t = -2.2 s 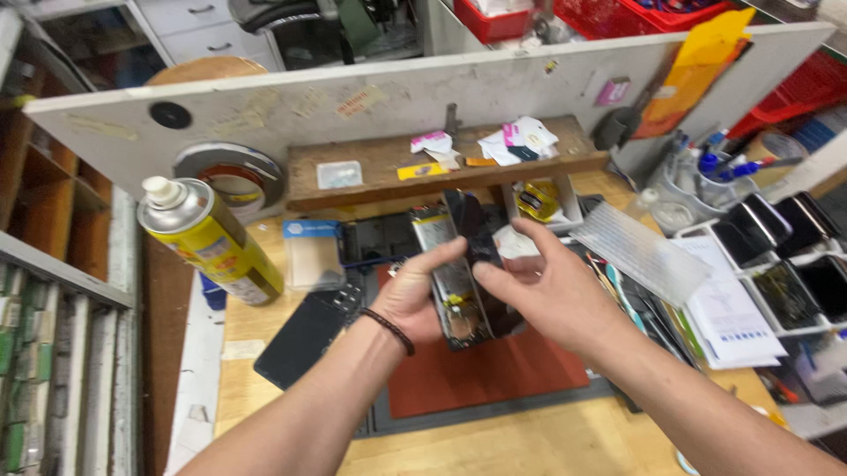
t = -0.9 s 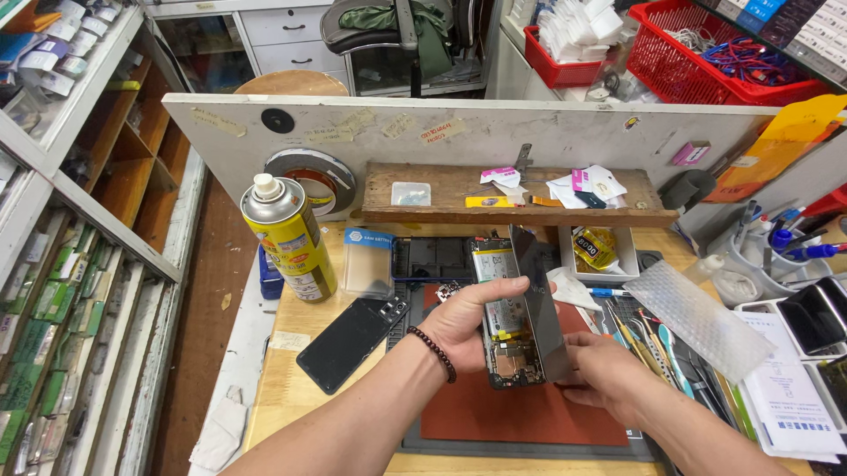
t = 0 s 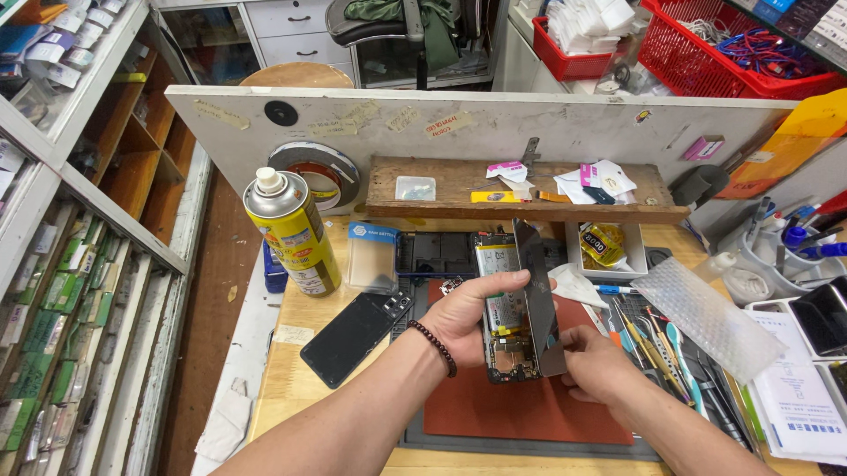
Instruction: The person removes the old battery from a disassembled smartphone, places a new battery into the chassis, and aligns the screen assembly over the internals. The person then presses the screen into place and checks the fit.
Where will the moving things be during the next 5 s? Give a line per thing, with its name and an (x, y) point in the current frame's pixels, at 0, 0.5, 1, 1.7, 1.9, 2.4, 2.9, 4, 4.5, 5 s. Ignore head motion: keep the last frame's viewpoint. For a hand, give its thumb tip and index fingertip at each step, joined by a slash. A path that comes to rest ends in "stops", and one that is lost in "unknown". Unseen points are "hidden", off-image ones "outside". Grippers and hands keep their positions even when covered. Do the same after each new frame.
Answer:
open phone chassis with battery: (504, 308) (507, 310) (507, 312) (502, 308) (495, 306) (502, 301) (515, 302) (517, 296) (514, 299) (515, 318)
black phone screen panel: (540, 299) (542, 300) (543, 302) (542, 295) (537, 291) (542, 289) (556, 282) (560, 280) (555, 285) (558, 305)
left hand: (523, 275)/(548, 281) (526, 276)/(554, 284) (526, 274)/(557, 285) (521, 266)/(558, 279) (514, 264)/(557, 275) (517, 265)/(562, 270) (531, 260)/(567, 268) (527, 242)/(544, 263) (530, 258)/(555, 265) (533, 273)/(561, 283)
right hand: (565, 355)/(555, 347) (555, 358)/(555, 349) (548, 361)/(555, 351) (550, 357)/(553, 349) (550, 358)/(554, 354) (588, 294)/(587, 285) (546, 328)/(599, 263) (559, 326)/(589, 278) (548, 328)/(587, 273) (538, 348)/(594, 289)

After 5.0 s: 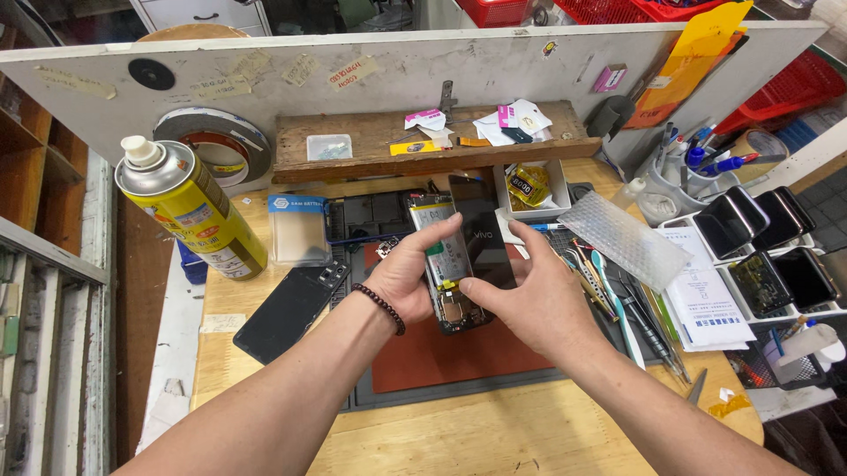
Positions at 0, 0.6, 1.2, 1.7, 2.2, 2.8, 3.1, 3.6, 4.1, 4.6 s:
open phone chassis with battery: (443, 262) (457, 282) (454, 281) (447, 283) (448, 284) (451, 282) (458, 279) stops
black phone screen panel: (482, 242) (486, 261) (483, 261) (469, 263) (468, 262) (471, 258) stops
left hand: (454, 214)/(484, 221) (454, 253)/(474, 254) (451, 260)/(439, 243) (448, 245)/(460, 257) (446, 244)/(461, 256) (444, 255)/(435, 247) (444, 251)/(450, 258) stops
right hand: (465, 286)/(515, 222) (471, 303)/(515, 251) (471, 299)/(513, 250) (461, 308)/(504, 245) (460, 302)/(499, 243) (467, 292)/(505, 244) (474, 282)/(509, 245) stops

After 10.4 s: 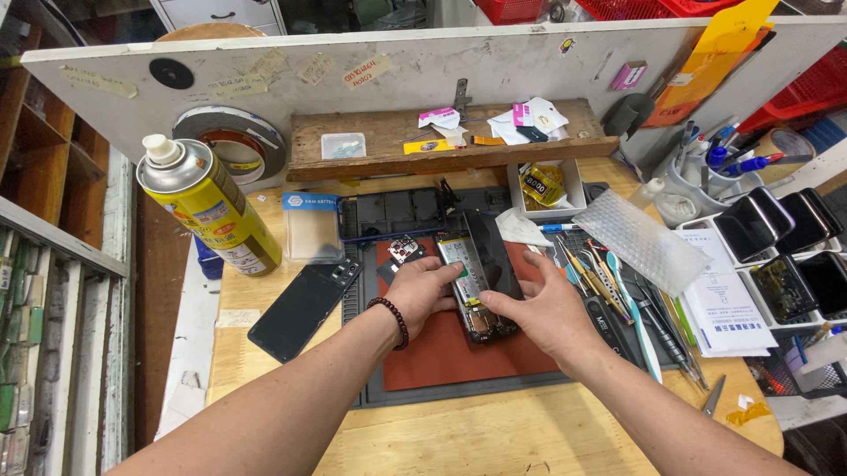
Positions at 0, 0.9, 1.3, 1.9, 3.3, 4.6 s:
right hand: (485, 298)/(528, 254) (480, 300)/(526, 256) (478, 295)/(524, 256) (480, 299)/(529, 258) (473, 289)/(501, 272) (476, 298)/(498, 276)

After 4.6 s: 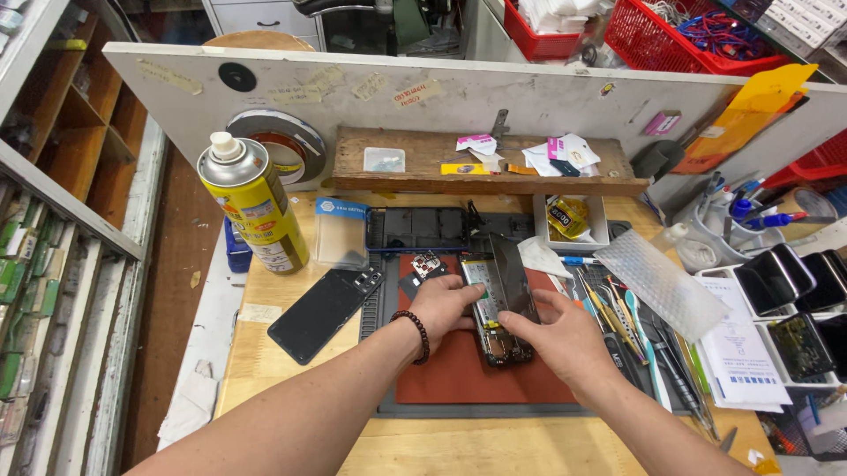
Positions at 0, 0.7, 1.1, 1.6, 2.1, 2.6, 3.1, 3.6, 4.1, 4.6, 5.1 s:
right hand: (503, 320)/(524, 300) (509, 318)/(535, 294) (507, 312)/(535, 291) (505, 307)/(535, 289) (504, 311)/(535, 291) (505, 313)/(533, 291) (505, 315)/(533, 292) (503, 314)/(539, 291) (504, 310)/(546, 287) stops

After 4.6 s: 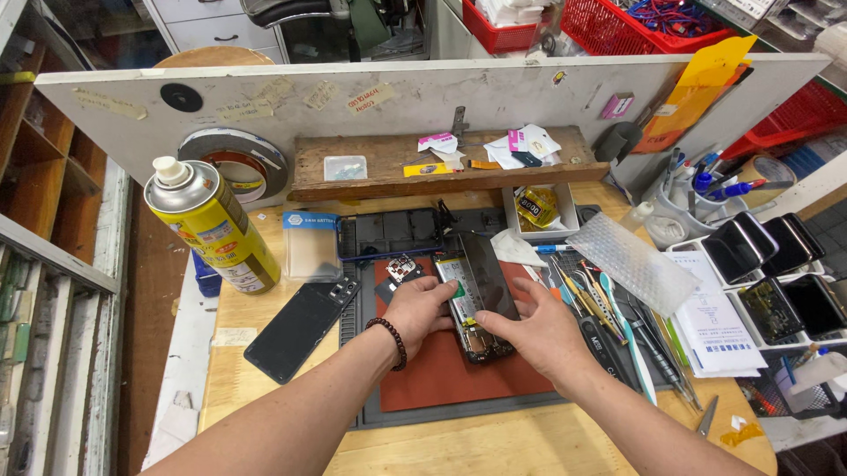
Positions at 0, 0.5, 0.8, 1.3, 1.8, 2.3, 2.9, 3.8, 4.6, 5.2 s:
open phone chassis with battery: (463, 305) (465, 306) (461, 303) (462, 299) (485, 287) (480, 299) (494, 295) (518, 288) (501, 287) (489, 286)
black phone screen panel: (488, 283) (489, 282) (491, 282) (496, 282) (529, 271) (508, 277) (501, 295) (506, 317) (512, 312) (497, 317)
left hand: (453, 282)/(462, 289) (454, 281)/(462, 288) (449, 282)/(458, 283) (459, 280)/(466, 280) (470, 272)/(478, 274) (467, 290)/(477, 296) (478, 289)/(470, 255) (472, 335)/(500, 275) (481, 340)/(499, 273) (489, 291)/(498, 275)
right hand: (480, 319)/(520, 282) (481, 320)/(521, 282) (484, 322)/(516, 273) (490, 331)/(526, 269) (514, 306)/(554, 265) (519, 323)/(543, 254) (515, 341)/(528, 267) (549, 299)/(546, 290) (540, 310)/(537, 310) (544, 309)/(535, 314)

